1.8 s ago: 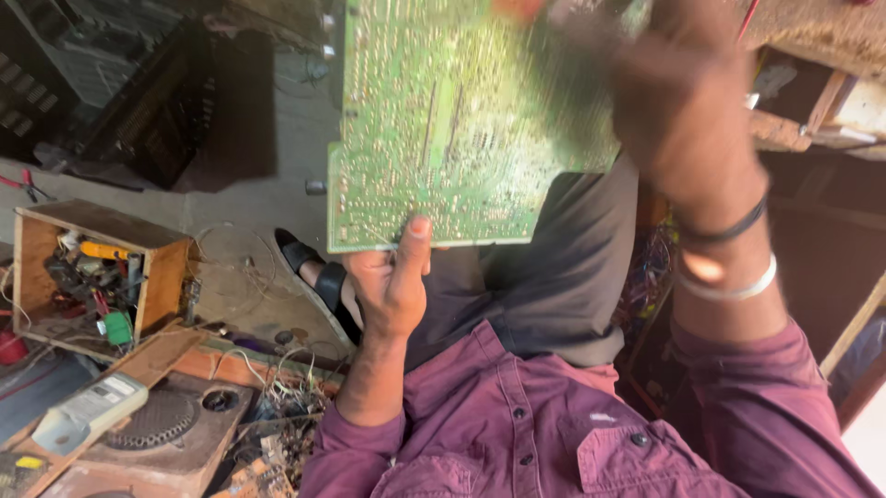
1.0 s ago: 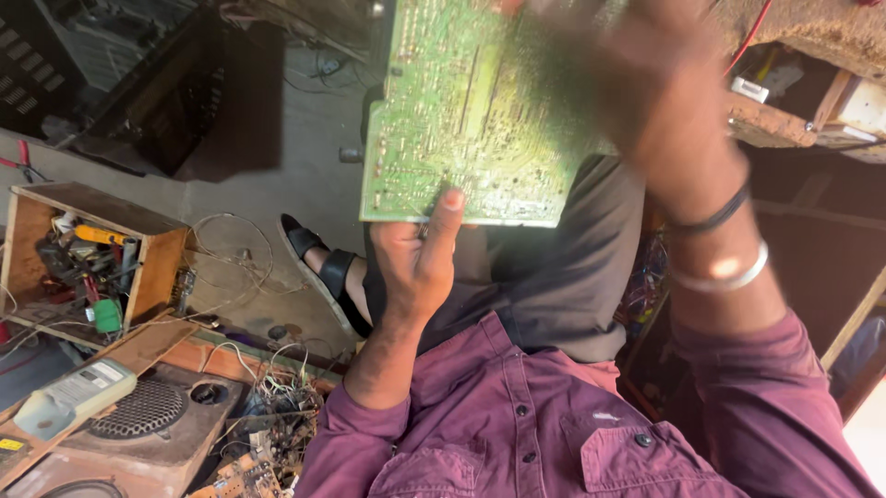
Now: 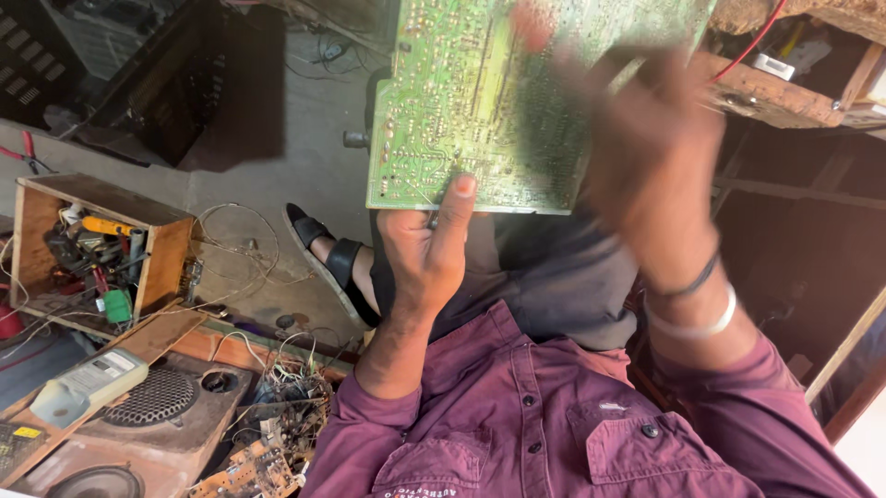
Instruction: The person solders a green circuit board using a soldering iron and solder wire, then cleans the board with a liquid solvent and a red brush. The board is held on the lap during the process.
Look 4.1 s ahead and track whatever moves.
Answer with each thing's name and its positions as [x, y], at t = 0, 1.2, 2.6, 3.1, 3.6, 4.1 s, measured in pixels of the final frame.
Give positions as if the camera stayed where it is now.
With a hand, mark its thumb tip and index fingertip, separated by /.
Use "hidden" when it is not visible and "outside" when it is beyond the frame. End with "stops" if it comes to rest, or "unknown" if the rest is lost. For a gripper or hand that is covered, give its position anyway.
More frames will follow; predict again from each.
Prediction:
green circuit board: [526, 66] [542, 78] [529, 64] [530, 66] [528, 72] [523, 72]
red toothbrush: [588, 86] [545, 165] [631, 172] [579, 186] [584, 190] [602, 187]
right hand: [607, 135]/[564, 92] [579, 160]/[532, 117] [630, 202]/[636, 155] [610, 194]/[594, 145] [613, 188]/[599, 137] [606, 187]/[605, 137]

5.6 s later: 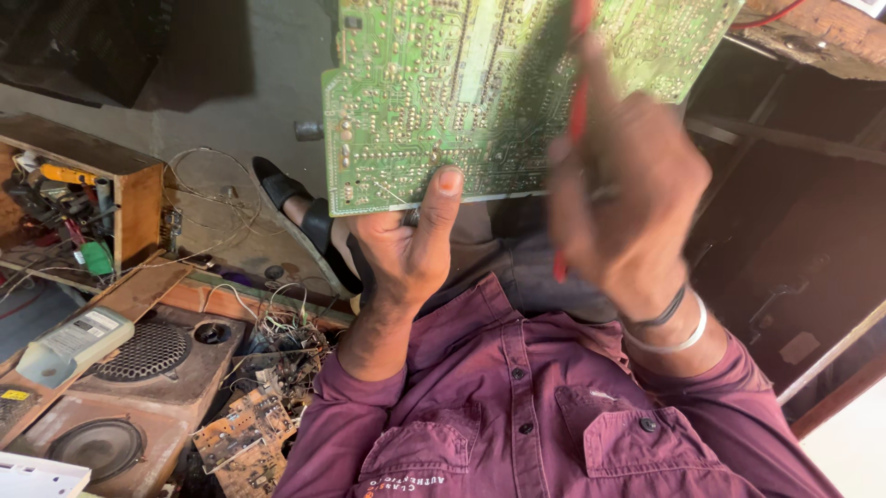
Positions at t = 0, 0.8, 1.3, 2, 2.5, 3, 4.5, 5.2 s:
green circuit board: [509, 58] [494, 68] [520, 61] [490, 63] [493, 65] [493, 59] [515, 49] [514, 50]
red toothbrush: [577, 125] [515, 111] [489, 159] [505, 122] [512, 115] [512, 117] [489, 135] [624, 182]
left hand: [450, 174]/[447, 156] [446, 176]/[445, 159] [444, 175]/[444, 160] [445, 176]/[445, 156] [443, 178]/[442, 160] [448, 176]/[447, 155] [451, 176]/[448, 156] [430, 173]/[414, 130]
right hand: [580, 153]/[590, 61] [521, 127]/[538, 43] [493, 167]/[516, 91] [506, 142]/[527, 33] [498, 134]/[525, 40] [506, 136]/[536, 36] [486, 137]/[468, 32] [621, 205]/[669, 125]

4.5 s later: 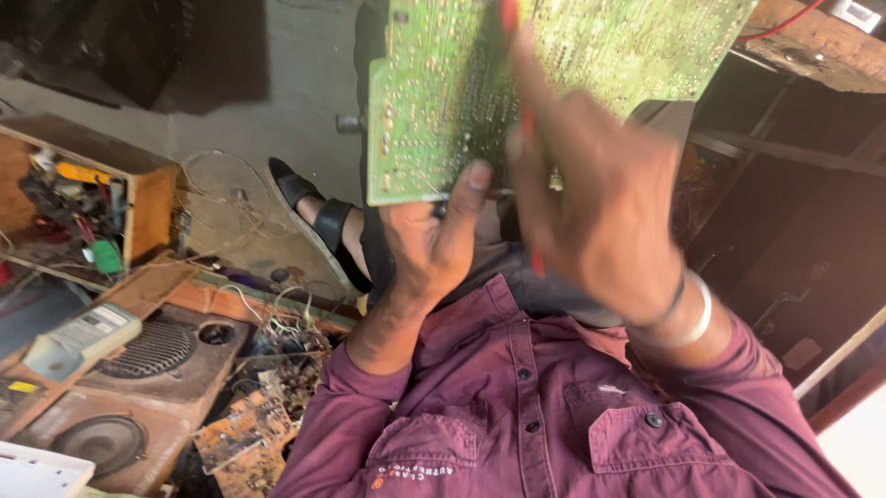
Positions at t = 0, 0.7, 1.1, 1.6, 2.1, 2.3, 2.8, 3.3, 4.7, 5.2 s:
green circuit board: [547, 53] [543, 55] [533, 59] [540, 62] [551, 29] [555, 13] [549, 14] [531, 1] outside outside
red toothbrush: [526, 127] [641, 182] [636, 172] [617, 176] [601, 180] [600, 173] [609, 167] [498, 167] hidden hidden
wooden tool drawer: [828, 39] [828, 39] [828, 39] [828, 39] [828, 39] [828, 39] [828, 39] [828, 39] [828, 39] [783, 22]
left hand: [481, 170]/[477, 152] [459, 167]/[445, 128] [458, 169]/[451, 138] [461, 166]/[468, 166] [465, 168]/[463, 142] [463, 171]/[458, 143] [466, 168]/[456, 140] [450, 156]/[454, 152] [437, 144]/[442, 126] [424, 136]/[431, 150]
right hand: [521, 130]/[515, 30] [638, 203]/[684, 130] [634, 185]/[683, 115] [617, 185]/[654, 116] [603, 186]/[645, 113] [596, 186]/[642, 106] [587, 181]/[629, 104] [497, 156]/[508, 48] outside [799, 75]/[739, 43]

